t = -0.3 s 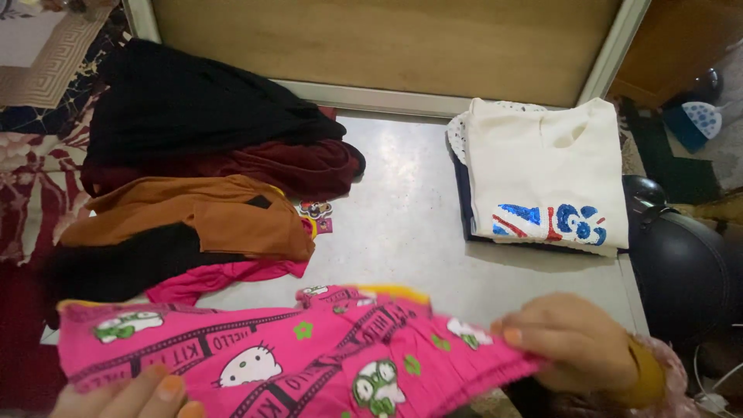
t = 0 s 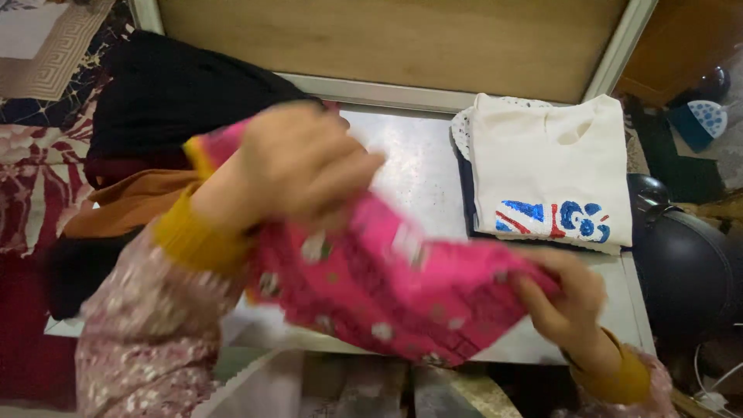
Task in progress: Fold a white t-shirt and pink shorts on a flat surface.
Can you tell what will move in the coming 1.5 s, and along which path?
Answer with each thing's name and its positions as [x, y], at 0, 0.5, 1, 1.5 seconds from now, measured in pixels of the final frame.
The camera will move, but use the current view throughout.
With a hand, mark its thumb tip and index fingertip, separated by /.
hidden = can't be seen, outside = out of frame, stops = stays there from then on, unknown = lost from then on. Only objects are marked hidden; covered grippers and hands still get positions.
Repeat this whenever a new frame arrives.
pink Hello Kitty shorts: [377, 279] [397, 235] [392, 235] [384, 228]
left hand: [367, 173]/[371, 163] [367, 194]/[370, 173] [377, 226]/[366, 171] [334, 182]/[335, 140]
right hand: [518, 281]/[526, 259] [470, 223]/[474, 203] [378, 216]/[377, 179] [378, 212]/[392, 168]

